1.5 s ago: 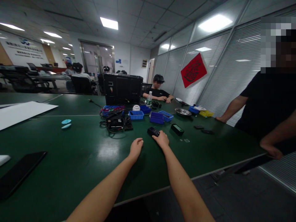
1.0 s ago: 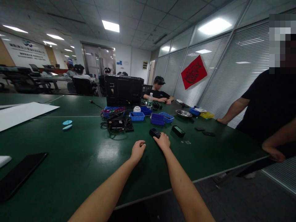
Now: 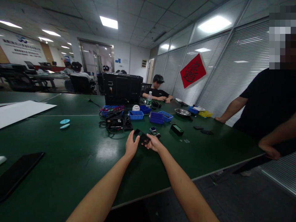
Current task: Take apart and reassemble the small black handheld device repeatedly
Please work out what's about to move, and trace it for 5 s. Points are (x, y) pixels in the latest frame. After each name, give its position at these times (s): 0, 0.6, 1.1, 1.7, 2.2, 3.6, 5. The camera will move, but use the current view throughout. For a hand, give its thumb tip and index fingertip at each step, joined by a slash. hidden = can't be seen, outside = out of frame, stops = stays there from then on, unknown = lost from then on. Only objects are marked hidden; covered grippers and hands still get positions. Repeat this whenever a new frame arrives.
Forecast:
black handheld device casing: (142, 138) (143, 142) (144, 148) (144, 147) (144, 147) (144, 142) (144, 143)
green circuit board with small screen: (154, 132) (154, 132) (154, 132) (153, 133) (150, 135) (151, 129) (144, 138)
left hand: (138, 137)/(134, 131) (138, 140)/(136, 133) (138, 140)/(140, 138) (139, 139)/(139, 137) (142, 140)/(140, 135) (140, 147)/(138, 134) (140, 146)/(137, 133)
right hand: (147, 134)/(144, 139) (148, 137)/(149, 142) (156, 132)/(159, 132) (154, 136)/(157, 134) (150, 136)/(152, 135) (154, 132)/(154, 129) (147, 142)/(146, 137)

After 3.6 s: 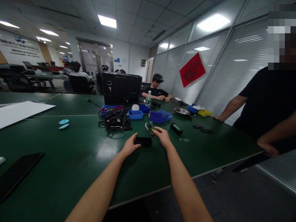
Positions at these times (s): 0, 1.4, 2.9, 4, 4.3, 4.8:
black handheld device casing: (143, 142) (144, 142) (153, 134) (151, 133) (150, 133) (148, 132)
green circuit board with small screen: (151, 128) (144, 138) (153, 131) hidden hidden hidden
right hand: (153, 131)/(153, 128) (146, 142)/(146, 136) (152, 134)/(156, 132) (151, 137)/(153, 133) (151, 137)/(153, 131) (147, 137)/(145, 134)

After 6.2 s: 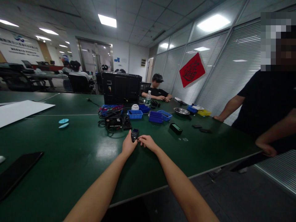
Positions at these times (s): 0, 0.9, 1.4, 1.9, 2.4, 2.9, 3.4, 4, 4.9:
black handheld device casing: (135, 135) (111, 140) (65, 138) (81, 139) (112, 139) (135, 136) (142, 135) (156, 131) (148, 131)
left hand: (136, 140)/(130, 130) (113, 144)/(106, 135) (73, 141)/(58, 138) (86, 142)/(77, 137) (112, 144)/(107, 136) (137, 140)/(131, 132) (139, 143)/(137, 132) stops
right hand: (140, 139)/(138, 139) (143, 136)/(142, 136) (143, 137)/(142, 136) (143, 137)/(141, 136) (142, 138)/(140, 137) (142, 137)/(140, 137) (141, 138)/(147, 130) (155, 134)/(160, 130) (152, 129)/(150, 132)

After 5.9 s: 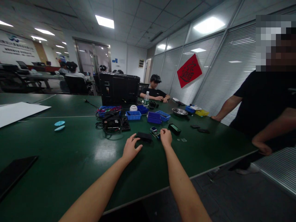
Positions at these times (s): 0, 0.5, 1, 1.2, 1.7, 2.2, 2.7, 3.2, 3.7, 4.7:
black handheld device casing: (144, 137) (142, 137) (141, 142) (142, 143) (142, 146) (142, 145) stops
green circuit board with small screen: (155, 133) (155, 133) (155, 133) (155, 133) (153, 132) (149, 136) (148, 137) (149, 135) (144, 135) (141, 140)
left hand: (141, 146)/(140, 139) (137, 144)/(137, 138) (140, 145)/(136, 135) (138, 146)/(137, 135) (137, 149)/(139, 138) (137, 149)/(139, 138) (137, 149)/(139, 138) (137, 149)/(139, 138) (137, 147)/(134, 134) (137, 147)/(134, 133)
right hand: (161, 130)/(161, 130) (146, 137)/(145, 135) (146, 134)/(147, 140) (160, 128)/(159, 131) (155, 136)/(157, 133) (153, 133)/(154, 134) (149, 140)/(150, 134) (151, 138)/(152, 133) (149, 139)/(147, 133) (145, 142)/(144, 138)

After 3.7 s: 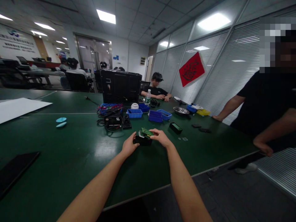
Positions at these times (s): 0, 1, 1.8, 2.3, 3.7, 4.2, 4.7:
black handheld device casing: (143, 141) (143, 141) (144, 132) (140, 133) (114, 139) (69, 139) (57, 140)
left hand: (138, 145)/(136, 132) (138, 144)/(135, 131) (134, 140)/(132, 130) (131, 138)/(129, 131) (117, 143)/(112, 134) (73, 142)/(63, 136) (63, 138)/(50, 138)
right hand: (150, 138)/(148, 131) (147, 141)/(145, 136) (147, 137)/(146, 129) (139, 136)/(140, 131) (140, 137)/(138, 136) stops

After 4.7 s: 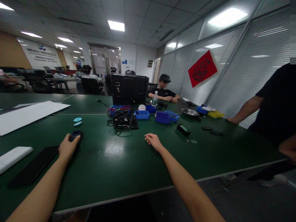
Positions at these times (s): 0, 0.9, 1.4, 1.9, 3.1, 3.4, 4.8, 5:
black handheld device casing: (75, 137) (106, 138) (133, 135) (151, 134) (160, 132) (160, 132) (150, 137) (151, 141)
left hand: (79, 135)/(69, 135) (108, 138)/(103, 134) (136, 136)/(132, 132) (147, 133)/(150, 133) (154, 147)/(155, 144) (154, 147)/(156, 144) (146, 140)/(143, 130) (149, 140)/(146, 132)
right hand: (147, 138)/(144, 137) (152, 135)/(150, 133) (153, 135)/(150, 133) (150, 135)/(154, 131) (159, 137)/(164, 130) (160, 137)/(164, 132) (154, 136)/(152, 137) (155, 134)/(155, 138)

